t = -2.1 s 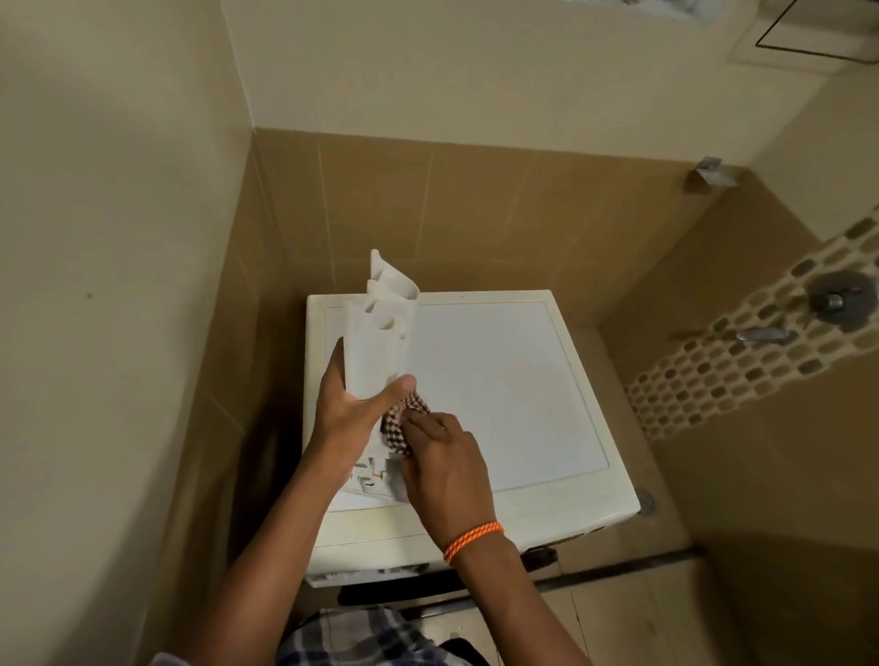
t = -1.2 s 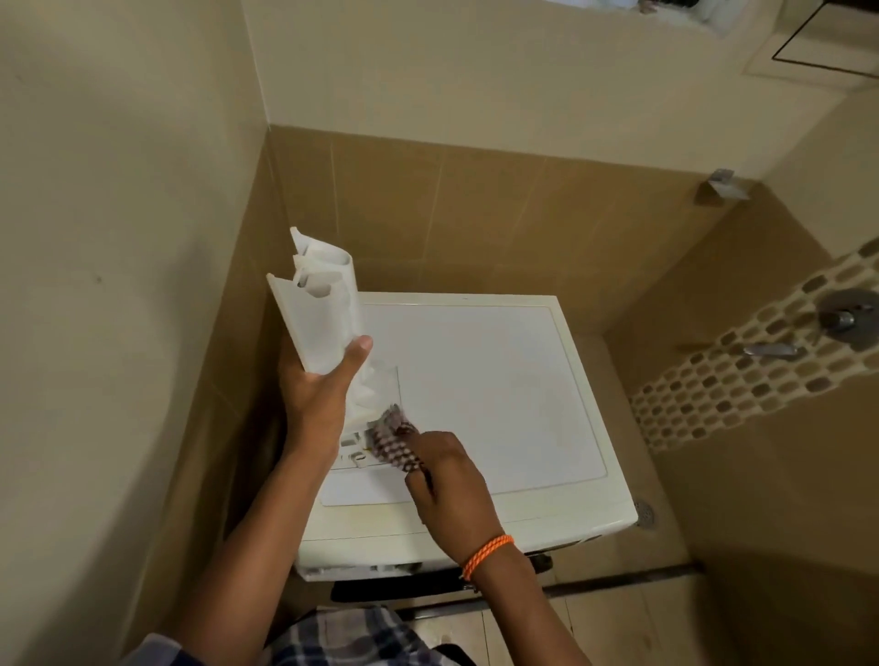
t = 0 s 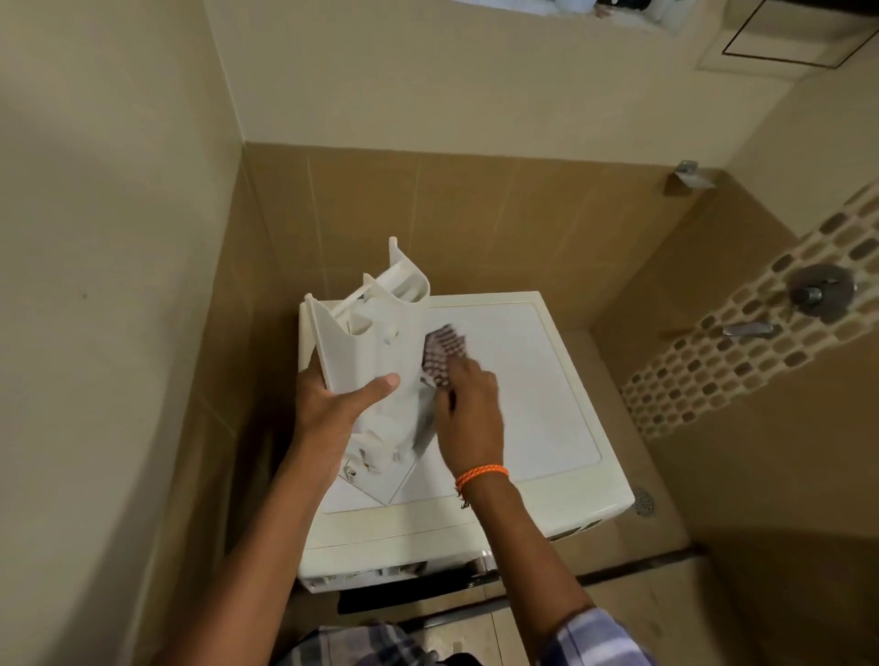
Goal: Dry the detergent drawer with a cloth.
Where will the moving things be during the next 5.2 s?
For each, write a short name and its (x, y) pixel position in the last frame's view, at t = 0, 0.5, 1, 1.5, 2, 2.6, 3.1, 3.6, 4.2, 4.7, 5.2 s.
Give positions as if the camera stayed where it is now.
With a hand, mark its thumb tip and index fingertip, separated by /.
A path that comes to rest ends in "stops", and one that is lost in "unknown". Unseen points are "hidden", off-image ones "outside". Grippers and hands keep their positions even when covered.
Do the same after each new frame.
white plastic detergent drawer: (378, 368) (387, 371) (405, 378) (384, 363) (371, 362) (357, 387) (355, 373) (378, 384) (388, 395) (394, 394) (379, 394)
checkered cloth: (441, 357) (465, 419) (448, 440) (458, 436) (403, 416) (408, 432) (416, 406) (430, 430) (468, 492) (512, 339) (385, 395)
left hand: (397, 379)/(356, 343) (383, 346)/(356, 322) (398, 341)/(382, 318) (404, 331)/(356, 306) (399, 338)/(373, 318) (358, 334)/(320, 326) (372, 320)/(329, 320) (425, 330)/(366, 332) (374, 382)/(382, 381) (379, 361)/(376, 364) (351, 353)/(380, 368)
right hand: (449, 388)/(440, 374) (489, 408)/(472, 400) (462, 451)/(441, 428) (479, 410)/(462, 389) (419, 449)/(402, 399) (440, 452)/(413, 437) (404, 430)/(411, 398) (396, 448)/(412, 408) (428, 450)/(415, 426) (505, 336)/(524, 304) (392, 424)/(389, 374)

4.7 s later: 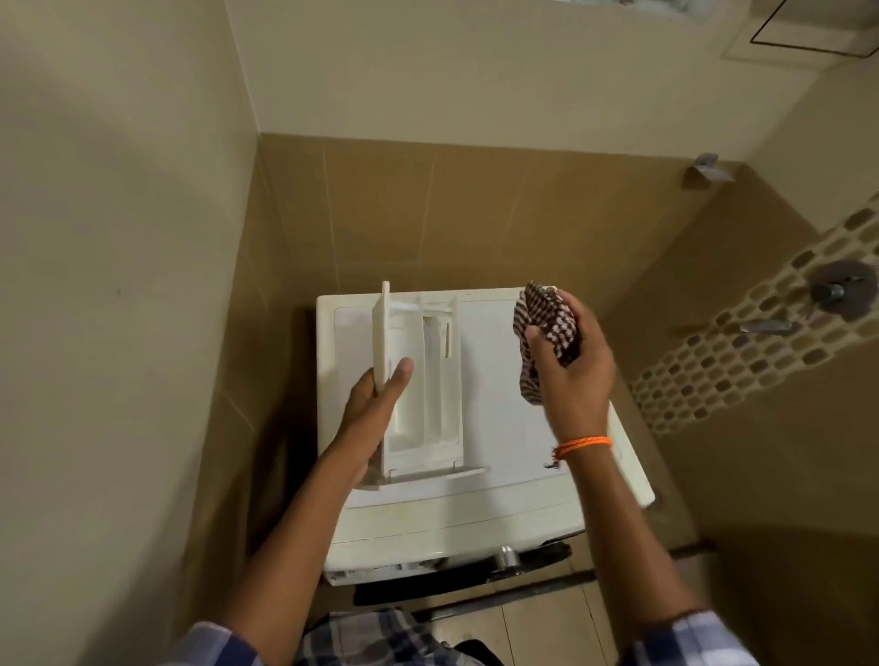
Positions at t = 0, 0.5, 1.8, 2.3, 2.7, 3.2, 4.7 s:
white plastic detergent drawer: (422, 391) (407, 391) (428, 396) (440, 410) (428, 399) (414, 394) (422, 362)
checkered cloth: (544, 336) (413, 392) (422, 353) (440, 362) (468, 368) (445, 419) (476, 434)
left hand: (408, 358)/(403, 360) (381, 349)/(406, 365) (403, 349)/(420, 356) (428, 366)/(429, 363) (400, 352)/(402, 352) (383, 358)/(389, 355) (374, 330)/(389, 348)
right hand: (537, 333)/(557, 301) (420, 422)/(418, 371) (414, 399)/(409, 381) (426, 394)/(428, 368) (463, 389)/(473, 367) (449, 448)/(433, 435) (483, 429)/(477, 432)

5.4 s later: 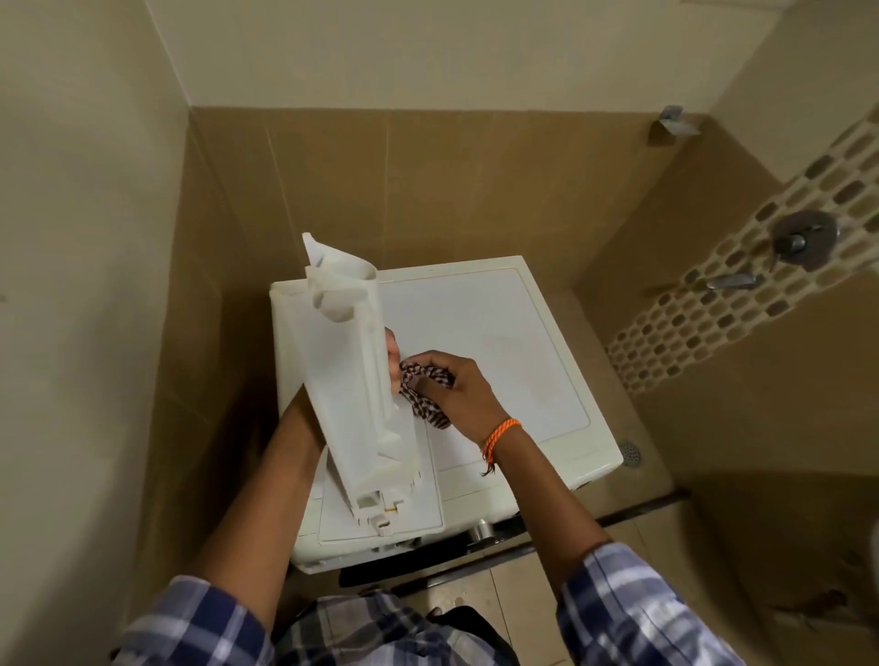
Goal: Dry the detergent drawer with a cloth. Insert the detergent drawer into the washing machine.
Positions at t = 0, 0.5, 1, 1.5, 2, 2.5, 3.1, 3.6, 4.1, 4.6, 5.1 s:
white plastic detergent drawer: (362, 347) (357, 346) (370, 391) (412, 527) outside outside (370, 664) (368, 630) (373, 600) (368, 577) (361, 561)
checkered cloth: (426, 391) (455, 413) (524, 447) (526, 567) outside outside outside (475, 628) outside (423, 637) (357, 630)
right hand: (418, 378)/(405, 370) (462, 399)/(451, 391) (550, 410)/(501, 400) (536, 483)/(532, 530) (469, 651)/(469, 582) outside/(414, 634) (404, 640)/(403, 631) (404, 593)/(399, 594) outside/(453, 625) (398, 600)/(426, 592) (373, 563)/(361, 585)

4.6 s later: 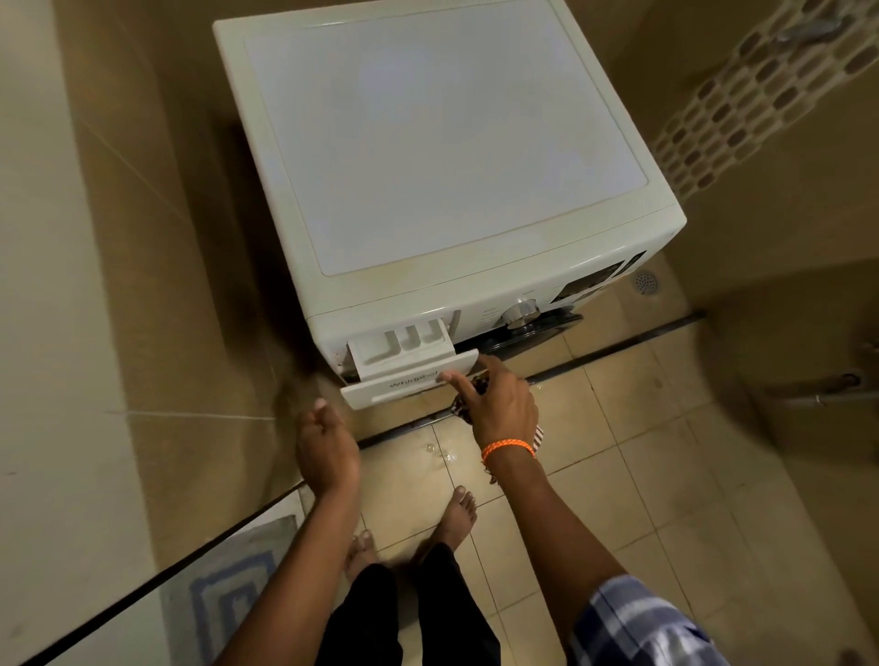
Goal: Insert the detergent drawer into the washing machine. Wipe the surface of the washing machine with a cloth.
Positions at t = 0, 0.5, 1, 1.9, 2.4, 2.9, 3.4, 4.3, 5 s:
white plastic detergent drawer: (405, 357) (396, 341) (403, 347) (409, 378) (409, 334) stops
checkered cloth: (474, 405) (402, 406) (402, 409) (423, 465) (415, 384) (511, 198) (344, 230) (524, 196) (611, 166)
left hand: (316, 396)/(343, 414) (369, 347)/(378, 353) (381, 341)/(399, 359) (403, 413)/(408, 417) (357, 359)/(383, 361) (351, 288)/(370, 284) (275, 240)/(265, 241) (356, 212)/(330, 179) (366, 219)/(332, 181)
right hand: (444, 370)/(471, 369) (410, 340)/(399, 366) (419, 339)/(402, 368) (436, 395)/(429, 429) (442, 323)/(411, 348) (522, 168)/(519, 161) (309, 281)/(290, 230) (490, 205)/(499, 169) (581, 170)/(588, 143)

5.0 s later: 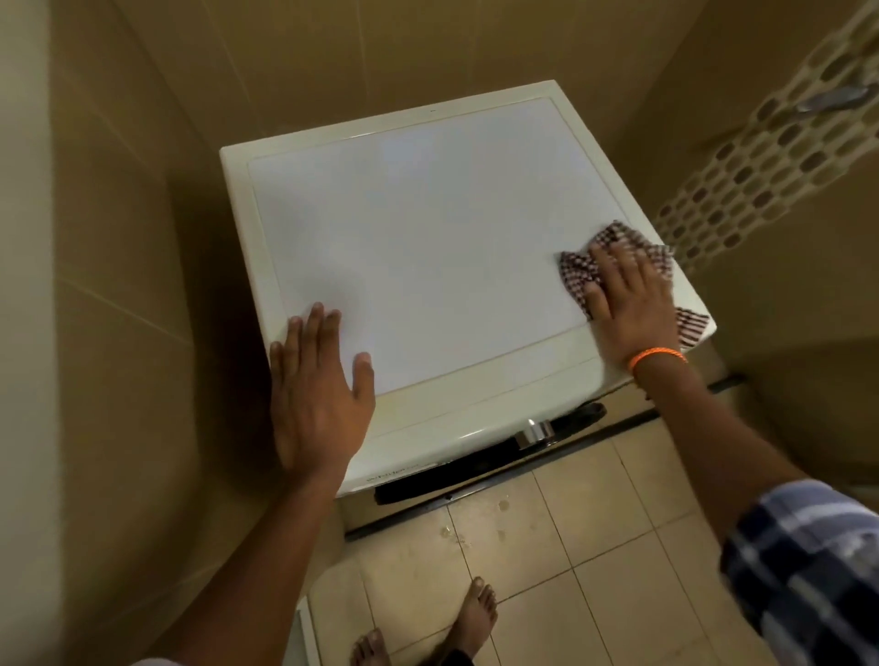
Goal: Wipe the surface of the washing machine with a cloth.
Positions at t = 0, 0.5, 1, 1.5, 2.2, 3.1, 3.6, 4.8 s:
checkered cloth: (625, 277) (354, 308) (624, 236) (310, 287) (558, 217) (592, 181) (285, 211) (397, 152)
left hand: (358, 351)/(324, 311) (315, 340)/(278, 304) (351, 344)/(320, 307) (317, 339)/(276, 298) (348, 344)/(316, 303) (326, 257)/(296, 233) (281, 247)/(245, 210) (296, 262)/(276, 227)
right hand: (591, 283)/(598, 251) (319, 357)/(300, 317) (589, 245)/(595, 215) (293, 343)/(273, 299) (520, 226)/(530, 199) (562, 192)/(572, 164) (279, 255)/(256, 237) (373, 175)/(365, 147)

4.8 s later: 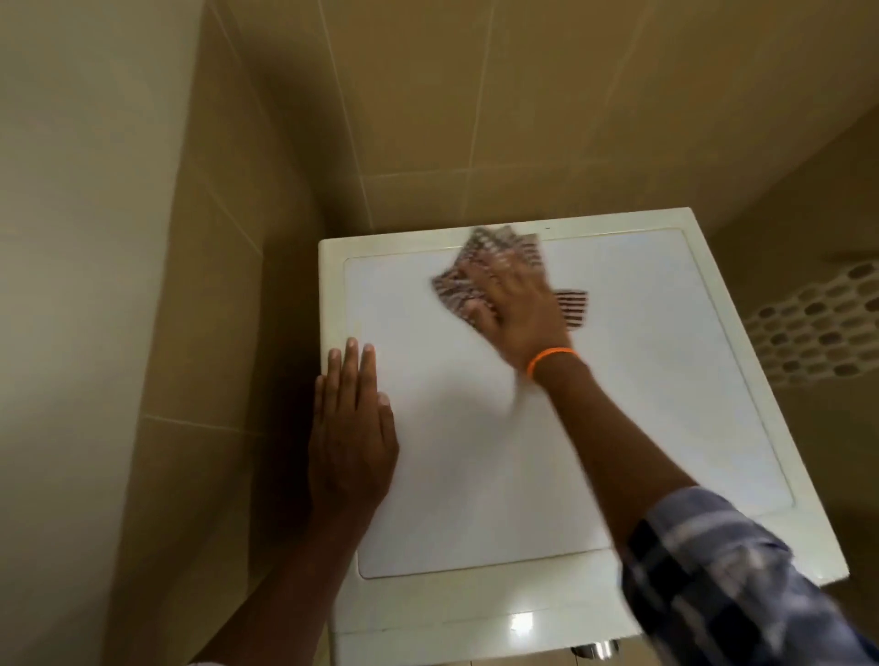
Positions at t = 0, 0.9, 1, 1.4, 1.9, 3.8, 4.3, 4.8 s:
checkered cloth: (501, 279) (390, 257) (488, 243) (695, 298) (446, 466) hidden (683, 632) (503, 661)
left hand: (375, 396)/(362, 352) (374, 392)/(359, 347) (373, 392)/(359, 347) (379, 393)/(362, 347) (383, 418)/(379, 385) (487, 587)/(510, 550) stops
right hand: (471, 299)/(468, 264) (362, 284)/(358, 248) (456, 254)/(462, 229) (654, 293)/(672, 266) (402, 504)/(403, 450) unknown

